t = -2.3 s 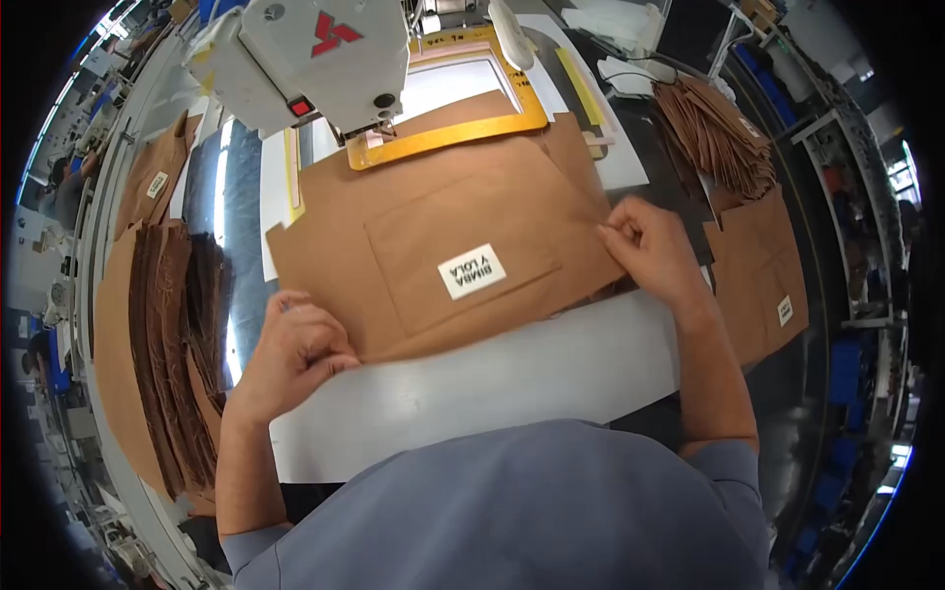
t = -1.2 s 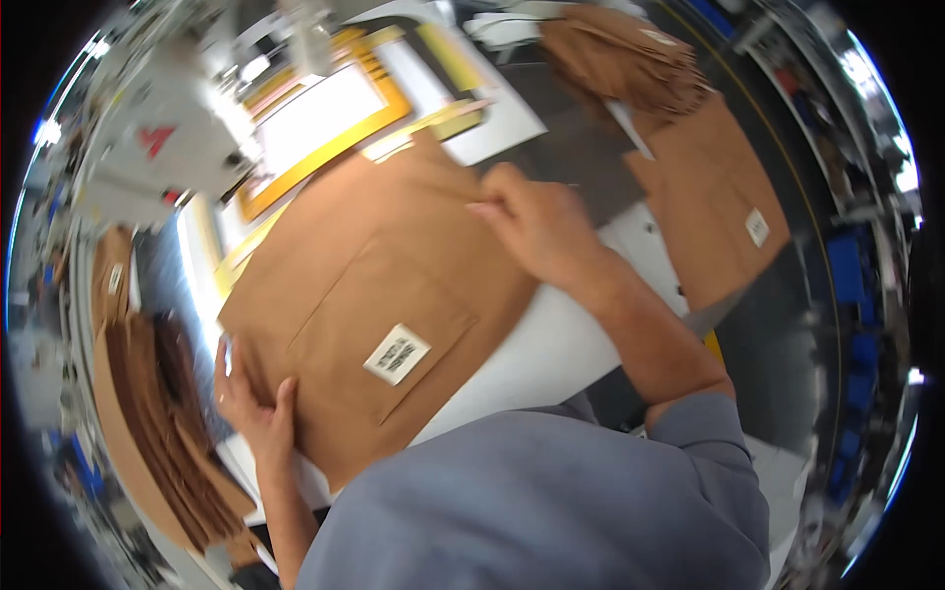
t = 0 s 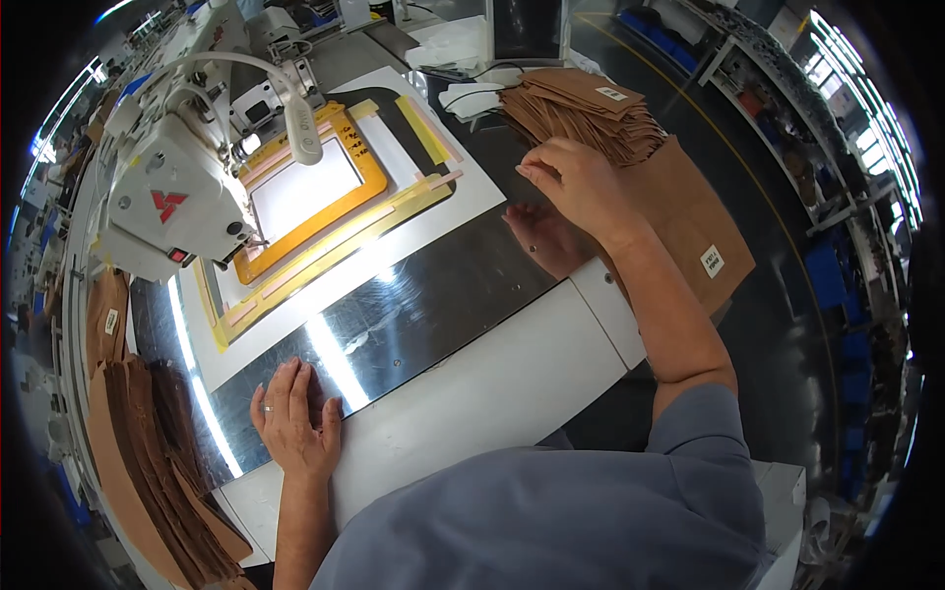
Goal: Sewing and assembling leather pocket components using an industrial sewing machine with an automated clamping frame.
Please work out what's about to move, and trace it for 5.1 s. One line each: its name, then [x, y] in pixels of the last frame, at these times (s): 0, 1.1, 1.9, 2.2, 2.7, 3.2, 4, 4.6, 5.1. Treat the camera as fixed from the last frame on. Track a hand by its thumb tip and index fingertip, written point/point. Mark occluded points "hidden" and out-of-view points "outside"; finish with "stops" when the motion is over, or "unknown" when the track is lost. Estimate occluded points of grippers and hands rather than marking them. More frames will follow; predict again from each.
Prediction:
thin translucent white strip: hidden hidden hidden hidden [436, 71] [322, 316] [296, 267] [296, 263] [317, 254]
left hand: [333, 397]/[303, 369] [344, 405]/[316, 373] [344, 405]/[315, 371] [341, 406]/[315, 373] [339, 403]/[311, 372] [347, 291]/[348, 278] [314, 326]/[297, 299] [347, 305]/[296, 255] [336, 304]/[292, 256]
right hand: [525, 173]/[528, 166] [478, 90]/[480, 85] [474, 88]/[476, 85] [473, 83]/[475, 85] [445, 73]/[448, 72] [352, 297]/[337, 278] [348, 243]/[356, 229] [370, 311]/[345, 273] [333, 373]/[298, 311]

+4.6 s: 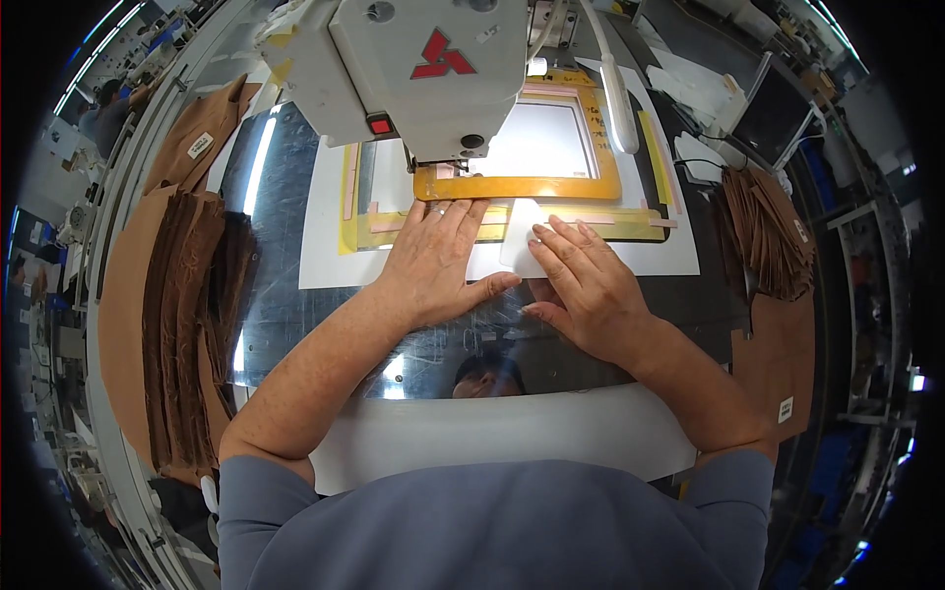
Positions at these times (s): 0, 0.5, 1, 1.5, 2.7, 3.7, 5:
thin translucent white strip: [511, 220] [527, 220] [530, 219] [530, 219] [530, 219] hidden hidden
plain brown leather panel: [128, 310] [128, 310] [128, 310] [128, 310] [128, 310] [123, 346] [158, 306]
left hand: [518, 284]/[476, 197] [497, 271]/[471, 195] [510, 272]/[468, 193] [506, 274]/[465, 196] [542, 278]/[506, 203] [187, 212]/[175, 213] [162, 261]/[170, 257]
right hand: [538, 303]/[540, 254] [466, 343]/[467, 262] [527, 257]/[560, 195] [547, 271]/[583, 208] [578, 254]/[605, 203] [632, 281]/[656, 234] [583, 321]/[575, 294]

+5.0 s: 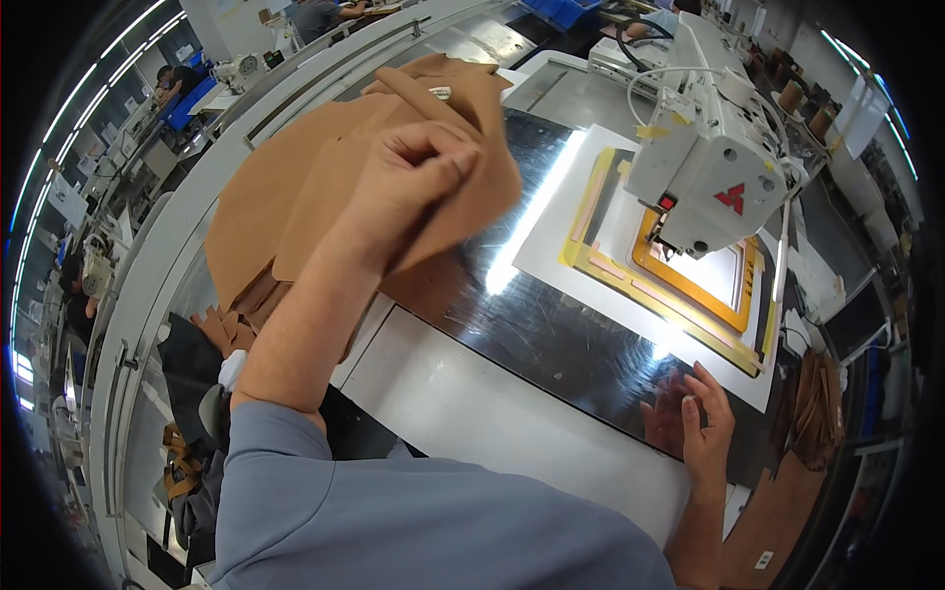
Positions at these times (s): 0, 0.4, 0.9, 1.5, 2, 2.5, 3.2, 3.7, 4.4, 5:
plain brown leather panel: [406, 184] [614, 381] [621, 393] [632, 391] [634, 369] [654, 293] [672, 268] [677, 263] [691, 265] [698, 262]
left hand: [467, 158]/[472, 161] [596, 409]/[620, 359] [593, 318]/[578, 241] [604, 298]/[599, 255] [595, 244]/[588, 239] [618, 172]/[618, 164] [606, 305]/[593, 242] [619, 289]/[599, 232] [571, 316]/[572, 246] [587, 262]/[584, 211]
right hand: [686, 399]/[685, 380] [728, 379]/[717, 362] [717, 398]/[736, 378] [718, 368]/[727, 355] [732, 336]/[739, 328] [743, 251]/[747, 246] [741, 344]/[756, 318] [742, 352]/[761, 330] [728, 376]/[753, 350] [743, 354]/[764, 329]

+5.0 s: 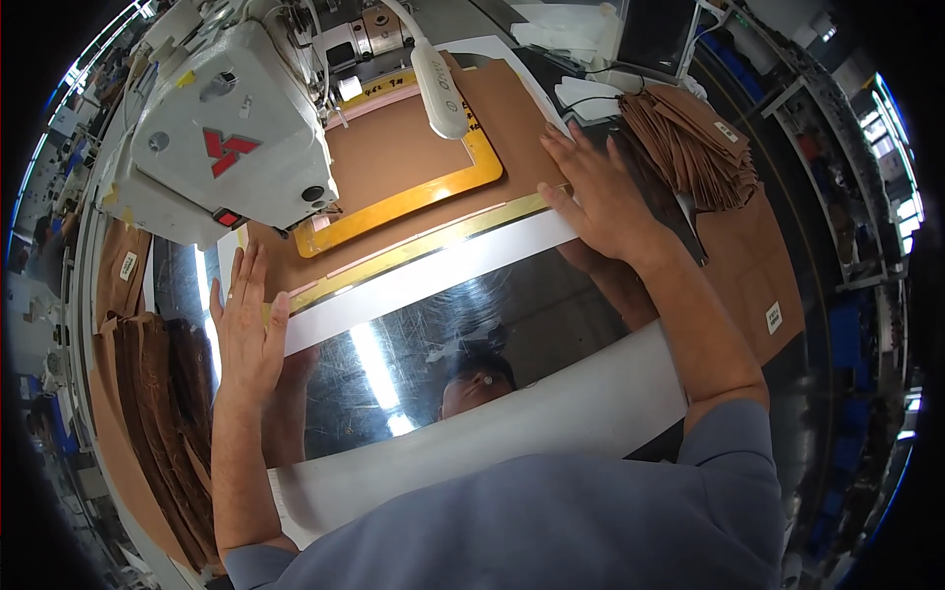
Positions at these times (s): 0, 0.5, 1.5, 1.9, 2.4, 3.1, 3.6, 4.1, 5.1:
left hand: [291, 296]/[258, 249] [279, 261]/[260, 226] [300, 305]/[282, 258] [304, 311]/[279, 262] [299, 317]/[274, 268] [287, 333]/[266, 287] [297, 319]/[272, 279] [305, 309]/[277, 268] [240, 164]/[227, 156]
right hand: [543, 189]/[549, 136] [534, 152]/[534, 114] [554, 212]/[545, 166] [561, 217]/[555, 163] [572, 211]/[566, 171] [566, 200]/[564, 158] [582, 200]/[573, 165] [595, 195]/[582, 157] [591, 191]/[582, 151]

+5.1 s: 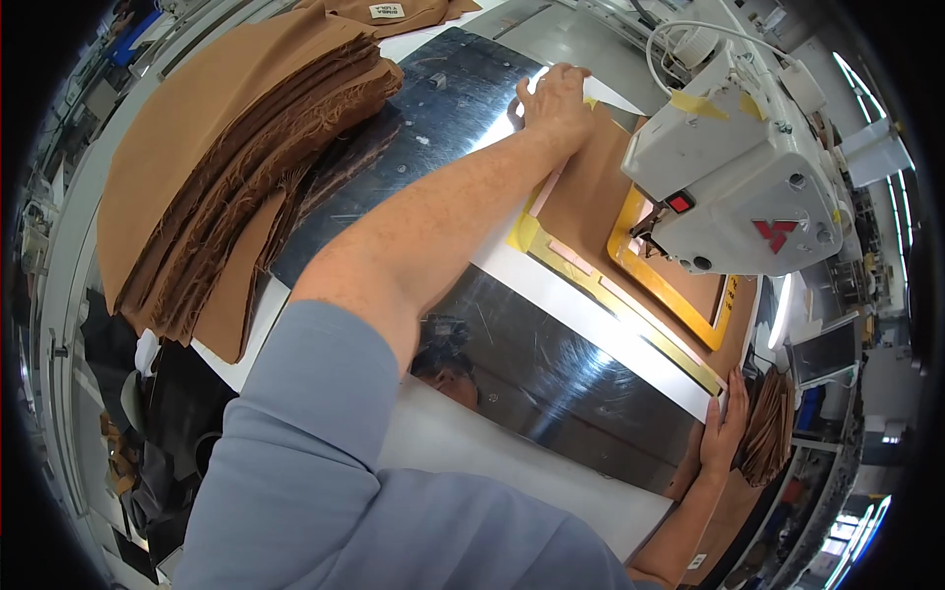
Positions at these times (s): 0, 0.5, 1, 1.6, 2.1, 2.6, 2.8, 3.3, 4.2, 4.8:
small brown pocket piece with label: [786, 425] [786, 425] [786, 425] [786, 425] [786, 425] [786, 425] [786, 425] [787, 416] [776, 407] [631, 380]
left hand: [592, 104]/[587, 84] [550, 281]/[567, 219] [526, 265]/[546, 213] [506, 256]/[535, 222] [504, 248]/[532, 221] [502, 236]/[519, 222] [498, 232]/[513, 218] [492, 224]/[508, 213] [628, 371]/[629, 342] [630, 362]/[641, 323]
right hand: [715, 399]/[733, 373] [712, 400]/[731, 372] [703, 399]/[725, 371] [707, 399]/[724, 379] [710, 401]/[727, 386] [709, 394]/[726, 382] [707, 394]/[721, 382] [797, 425]/[802, 420] [769, 420]/[769, 423] [664, 319]/[657, 320]

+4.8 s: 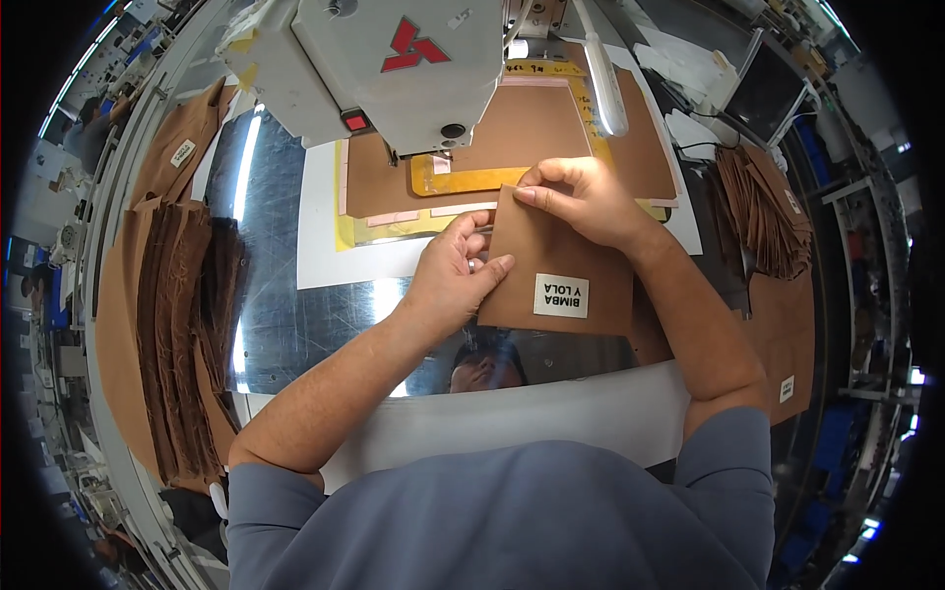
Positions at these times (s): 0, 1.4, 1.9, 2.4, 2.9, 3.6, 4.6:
small brown pocket piece with label: [561, 265] [510, 129] [504, 126] [515, 127] [516, 129] [514, 129] [501, 136]
left hand: [514, 259]/[507, 215] [475, 236]/[467, 182] [441, 209]/[438, 169] [449, 211]/[448, 173] [447, 210]/[450, 175] [458, 218]/[456, 174] [446, 210]/[445, 172]
right hand: [519, 195]/[522, 199] [451, 92]/[455, 83] [451, 75]/[443, 62] [499, 81]/[504, 75] [497, 88]/[499, 85] [485, 90]/[495, 82] [446, 110]/[444, 92]

